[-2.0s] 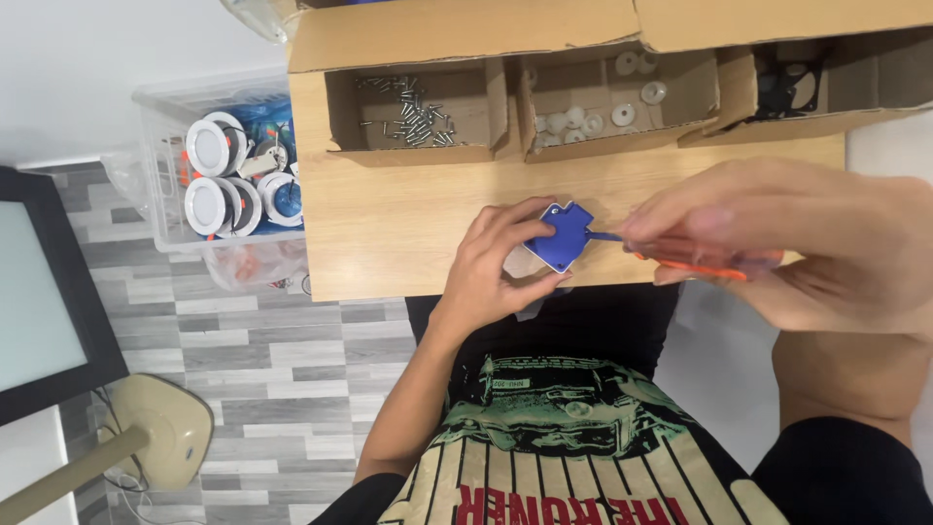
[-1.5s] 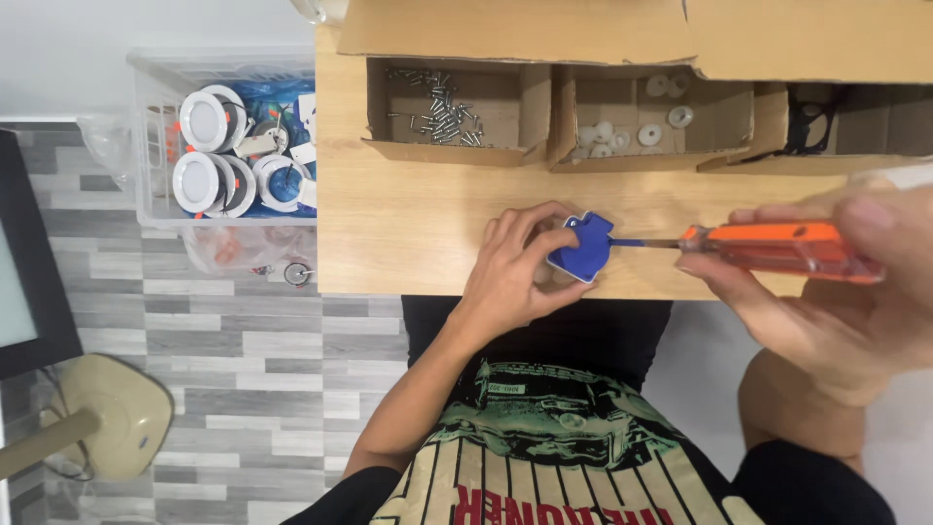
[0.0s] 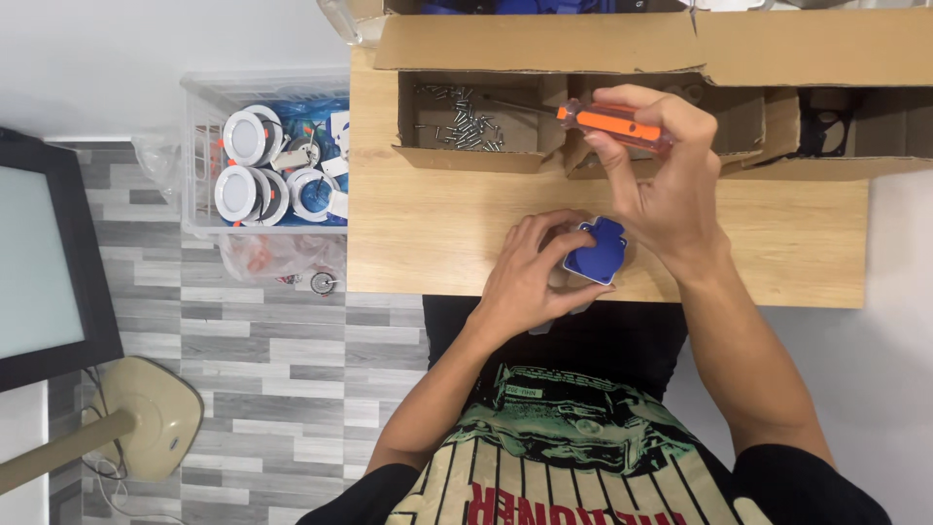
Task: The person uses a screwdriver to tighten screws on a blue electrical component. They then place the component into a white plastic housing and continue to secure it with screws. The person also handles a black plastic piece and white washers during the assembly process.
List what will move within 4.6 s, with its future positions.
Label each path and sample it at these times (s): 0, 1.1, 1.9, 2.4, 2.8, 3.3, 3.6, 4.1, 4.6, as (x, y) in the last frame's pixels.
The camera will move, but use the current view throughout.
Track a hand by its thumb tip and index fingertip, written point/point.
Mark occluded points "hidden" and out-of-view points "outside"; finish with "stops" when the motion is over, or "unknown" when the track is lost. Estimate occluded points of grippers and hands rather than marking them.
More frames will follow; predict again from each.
orange-handled screwdriver: (586, 118) (720, 268) (738, 298) (790, 327) (793, 298) (773, 295) (766, 301) (766, 304) (767, 293)
small metal screw: hidden (524, 247) (525, 258) (572, 307) (609, 281) (613, 273) (613, 273) (610, 275) (631, 275)
left hand: (610, 288)/(592, 239) (525, 256)/(530, 238) (524, 260)/(524, 253) (578, 331)/(577, 279) (603, 291)/(615, 226) (603, 286)/(608, 223) stops
right hand: (593, 136)/(641, 117) (790, 279)/(836, 271) (799, 321)/(861, 307) (899, 368)/(872, 304) (880, 309)/(860, 271) (761, 320)/(796, 258) (724, 387)/(853, 335) (710, 324)/(766, 266) (748, 318)/(836, 257)

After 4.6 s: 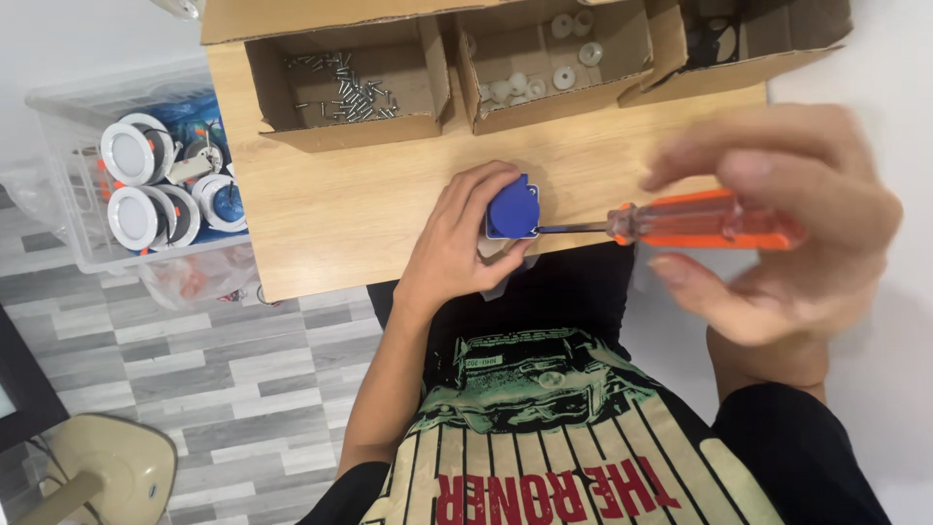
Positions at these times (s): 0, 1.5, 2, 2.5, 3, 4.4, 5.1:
orange-handled screwdriver: (671, 223) (675, 228) (664, 230) (658, 236) (651, 225) (631, 243) (630, 237)
right hand: (660, 253)/(727, 172) (731, 165)/(716, 228) (680, 259)/(644, 167) (599, 238)/(732, 239) (652, 251)/(692, 164) (577, 249)/(641, 226) (592, 260)/(657, 234)

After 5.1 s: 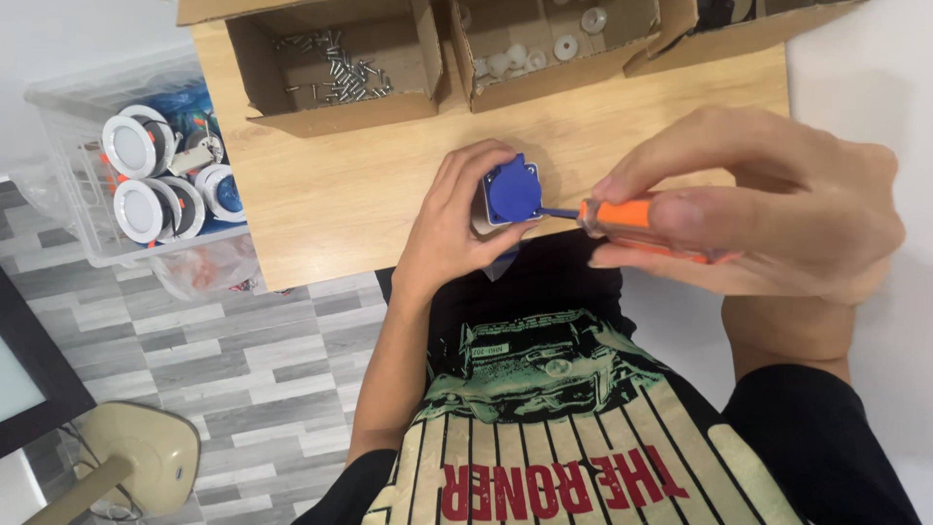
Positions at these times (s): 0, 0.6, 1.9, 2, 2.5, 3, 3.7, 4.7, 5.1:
orange-handled screwdriver: (627, 220) (646, 220) (638, 229) (635, 231) (639, 233) (652, 229) (747, 188) (433, 39) (526, 55)
right hand: (587, 246)/(655, 216) (598, 254)/(715, 197) (583, 245)/(662, 201) (608, 227)/(660, 203) (688, 241)/(664, 205) (636, 276)/(637, 197) (763, 203)/(780, 166) (447, 54)/(455, 27) (556, 73)/(606, 40)

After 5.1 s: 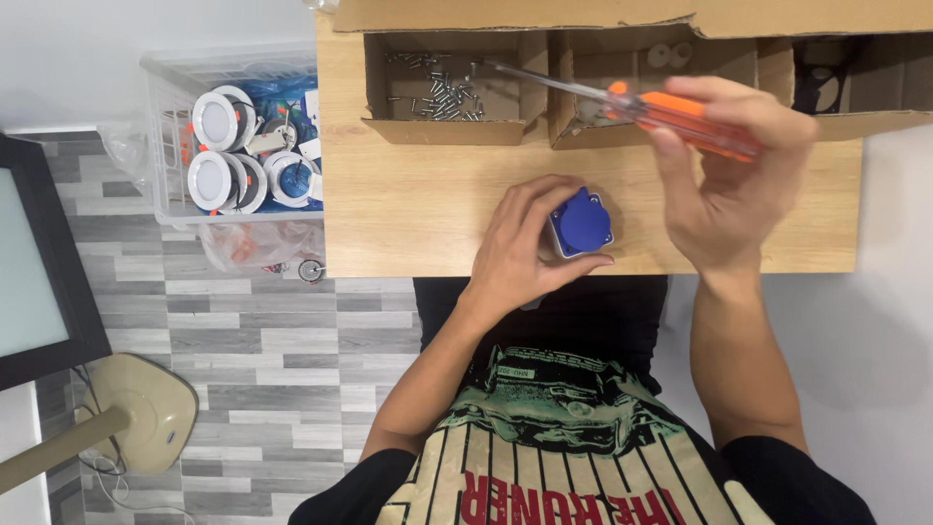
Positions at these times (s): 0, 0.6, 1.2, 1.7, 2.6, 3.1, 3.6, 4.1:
orange-handled screwdriver: (639, 106) (740, 179) (705, 238) (704, 270) (561, 334) (474, 325) (541, 267) (599, 270)
small metal screw: (474, 69) (508, 138) (506, 218) (521, 258) (554, 263) (586, 267) (600, 223) hidden
left hand: (610, 262)/(575, 186) (504, 203)/(468, 157) (514, 220)/(511, 210) (515, 268)/(516, 260) (553, 349)/(568, 308) (381, 353)/(474, 299) (513, 276)/(546, 237) (623, 297)/(655, 287)
right hand: (662, 126)/(720, 106) (803, 202)/(871, 185) (760, 255)/(822, 235) (739, 291)/(806, 261) (543, 352)/(557, 302) (561, 254)/(580, 190) (559, 255)/(582, 190) (566, 248)/(582, 191)

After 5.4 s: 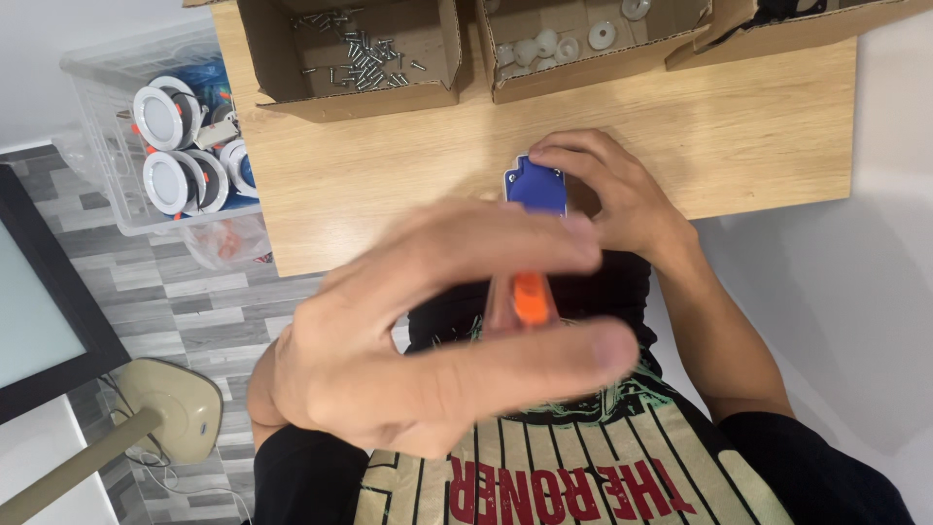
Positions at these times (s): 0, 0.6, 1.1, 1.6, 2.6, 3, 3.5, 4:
orange-handled screwdriver: (522, 299) (517, 296) (516, 291) (504, 265) (511, 281) (508, 284) (514, 279) (519, 286)
left hand: (566, 332)/(599, 324) (529, 311)/(597, 311) (546, 312)/(591, 303) (533, 259)/(581, 264) (518, 277)/(592, 297) (555, 276)/(589, 293) (560, 266)/(596, 284) (606, 342)/(550, 248)

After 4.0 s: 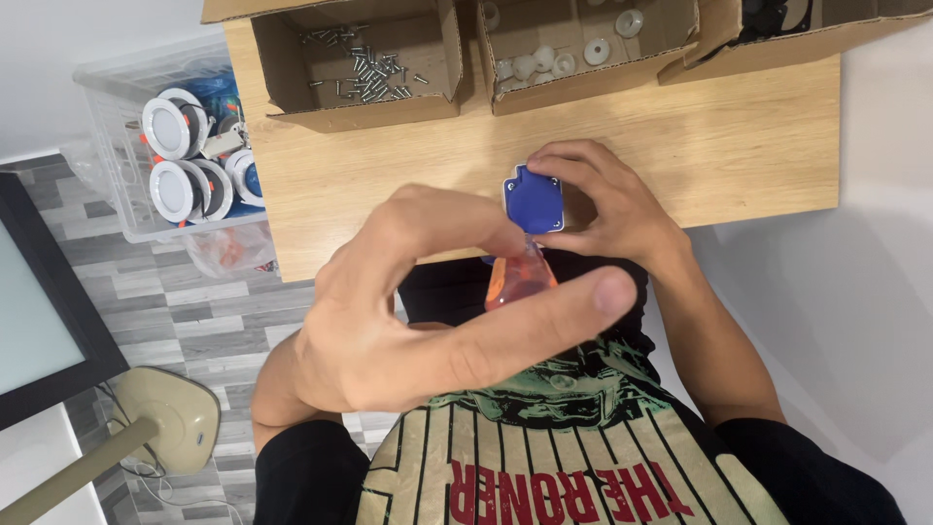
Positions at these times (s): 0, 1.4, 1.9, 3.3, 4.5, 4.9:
orange-handled screwdriver: (519, 276) (533, 257) (525, 255) (529, 240) (519, 194) (516, 194)
left hand: (601, 329)/(548, 239) (610, 300)/(563, 219) (555, 264)/(572, 252) (583, 242)/(614, 241) (565, 252)/(538, 151) (539, 240)/(561, 212)
right hand: (535, 238)/(531, 165) (539, 237)/(531, 165) (542, 231)/(531, 166) (557, 218)/(531, 166) (528, 239)/(537, 165) (526, 239)/(531, 162)

